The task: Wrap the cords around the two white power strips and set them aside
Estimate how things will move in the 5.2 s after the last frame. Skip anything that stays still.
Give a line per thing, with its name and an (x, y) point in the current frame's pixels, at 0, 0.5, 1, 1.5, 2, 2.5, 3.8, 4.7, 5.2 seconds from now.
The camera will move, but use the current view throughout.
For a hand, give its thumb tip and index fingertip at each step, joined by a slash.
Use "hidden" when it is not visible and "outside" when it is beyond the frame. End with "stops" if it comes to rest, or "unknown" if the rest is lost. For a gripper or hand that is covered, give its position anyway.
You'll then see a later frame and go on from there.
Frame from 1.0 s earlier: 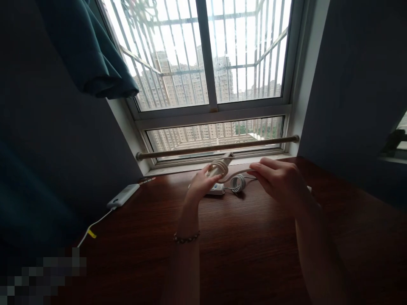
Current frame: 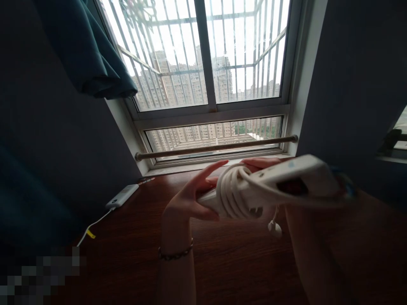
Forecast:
white Philips power strip: (258, 188) (189, 146) (222, 179) (226, 184) (241, 205) (243, 173) (232, 156) (213, 157) (215, 158)
left hand: (220, 218)/(227, 163) (181, 156)/(194, 154) (225, 180)/(227, 176) (231, 182)/(230, 188) (235, 208)/(236, 201) (224, 171)/(236, 179) (220, 161)/(237, 161) (215, 163)/(219, 166) (217, 167)/(213, 164)
right hand: (248, 165)/(241, 168) (241, 181)/(229, 164) (232, 175)/(234, 179) (227, 178)/(232, 184) (226, 184)/(237, 191) (273, 150)/(271, 156) (273, 152)/(265, 156) (227, 172)/(232, 174) (235, 161)/(245, 161)

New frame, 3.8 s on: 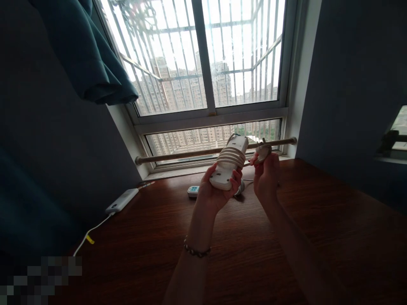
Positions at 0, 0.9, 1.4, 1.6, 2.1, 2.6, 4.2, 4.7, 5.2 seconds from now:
white Philips power strip: (230, 160) (214, 160) (216, 161) (222, 160) (212, 152) (268, 180) (347, 209) stops
white power strip with blue sockets: (196, 192) (196, 192) (196, 192) (196, 192) (196, 192) (196, 192) (196, 192) (196, 192) (209, 195)
left hand: (219, 165)/(236, 164) (214, 166)/(218, 170) (217, 170)/(213, 167) (216, 167)/(221, 167) (213, 165)/(219, 160) (221, 216)/(220, 210) (223, 227)/(223, 225) (221, 220)/(220, 212) (220, 199)/(219, 186)
right hand: (271, 155)/(263, 158) (226, 175)/(231, 177) (234, 164)/(244, 164) (236, 163)/(245, 162) (225, 170)/(223, 181) (289, 200)/(290, 197) (321, 196)/(336, 179) (259, 201)/(258, 197) (258, 200)/(257, 196)

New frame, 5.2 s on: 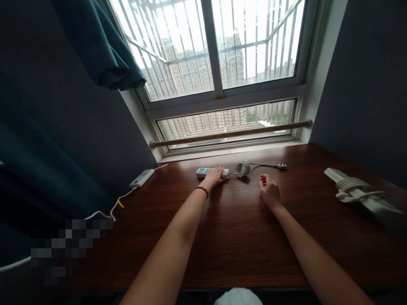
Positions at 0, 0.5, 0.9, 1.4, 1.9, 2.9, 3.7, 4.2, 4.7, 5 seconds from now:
white power strip with blue sockets: (212, 173) (214, 184) (208, 194) stops
left hand: (225, 180)/(225, 168) (224, 189)/(225, 178) (218, 202)/(221, 189) (216, 203)/(220, 190) (255, 192)/(245, 186) (233, 184)/(235, 187) (236, 187)/(240, 186) (235, 182)/(234, 186) (238, 194)/(239, 195) (237, 196)/(235, 194)
right hand: (261, 181)/(261, 177) (263, 179)/(262, 177) (264, 178)/(262, 178) (252, 183)/(252, 180) (255, 186)/(250, 185) (265, 176)/(269, 173) (282, 169)/(279, 169) (272, 173)/(270, 173) (252, 184)/(249, 181) (243, 197)/(244, 193)

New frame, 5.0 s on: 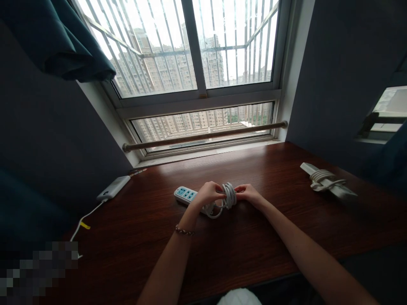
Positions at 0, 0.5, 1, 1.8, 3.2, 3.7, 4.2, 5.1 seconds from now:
white power strip with blue sockets: (194, 198) (195, 200) (194, 199) (193, 201) hidden hidden (159, 174) (176, 188)
left hand: (227, 196)/(225, 195) (215, 188)/(212, 191) (211, 188)/(208, 189) (224, 208)/(225, 182) unknown
right hand: (233, 196)/(233, 192) (234, 185)/(230, 187) (230, 197)/(232, 185) (260, 168)/(251, 171) unknown

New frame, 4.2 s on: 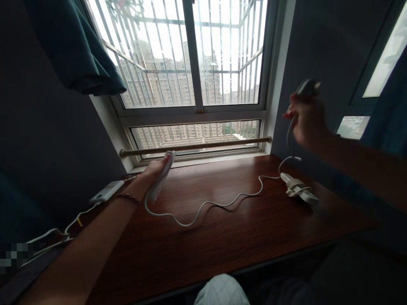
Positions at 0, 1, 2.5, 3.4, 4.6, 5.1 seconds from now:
white power strip with blue sockets: (162, 176) (171, 193) (196, 209) (198, 234) (191, 193) (196, 195)
right hand: (280, 113)/(275, 115) (243, 181)/(243, 178) (220, 191)/(215, 196) (218, 209)/(210, 198) (215, 202)/(215, 189) (214, 200)/(210, 195)

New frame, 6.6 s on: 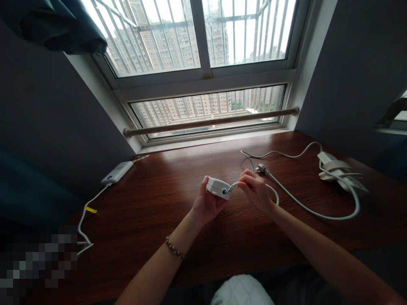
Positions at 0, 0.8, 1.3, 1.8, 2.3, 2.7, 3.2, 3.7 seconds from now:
white power strip with blue sockets: (218, 187) (217, 187) (204, 180) (207, 181) (205, 181) stops
left hand: (209, 179)/(221, 186) (208, 179)/(221, 185) (197, 176)/(211, 177) stops
right hand: (238, 183)/(240, 189) (238, 183)/(241, 187) (236, 190)/(239, 190) (240, 192)/(237, 191) (238, 196)/(234, 196) (236, 196)/(235, 195) (239, 191)/(238, 191) (239, 189)/(239, 191)

